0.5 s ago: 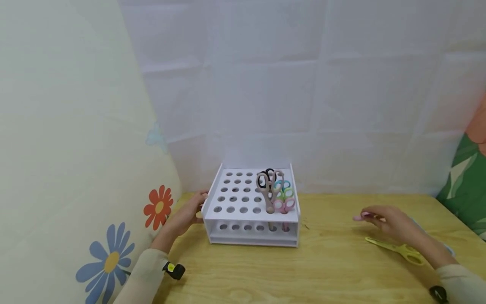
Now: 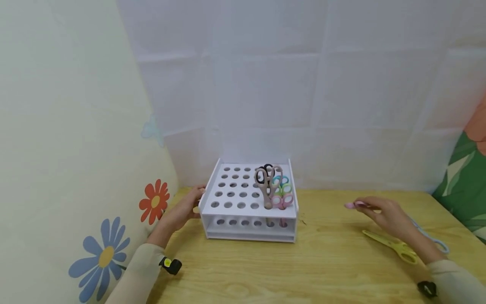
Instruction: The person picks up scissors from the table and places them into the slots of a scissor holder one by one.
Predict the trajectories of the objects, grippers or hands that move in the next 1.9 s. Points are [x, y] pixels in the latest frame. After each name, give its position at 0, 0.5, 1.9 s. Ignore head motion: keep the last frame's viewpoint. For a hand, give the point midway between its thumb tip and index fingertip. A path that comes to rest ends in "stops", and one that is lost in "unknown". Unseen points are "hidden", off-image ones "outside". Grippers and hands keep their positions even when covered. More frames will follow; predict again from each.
small pink scissors: [356, 205] [336, 184] [281, 159]
right hand: [349, 206] [328, 186] [274, 159]

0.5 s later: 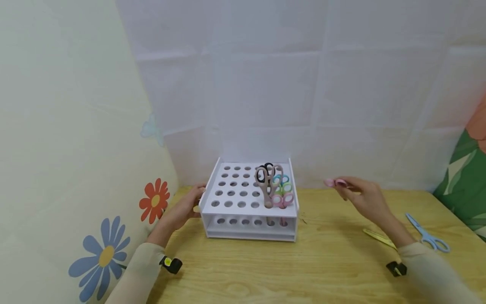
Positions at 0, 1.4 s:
small pink scissors: [336, 183] [282, 158]
right hand: [328, 185] [274, 158]

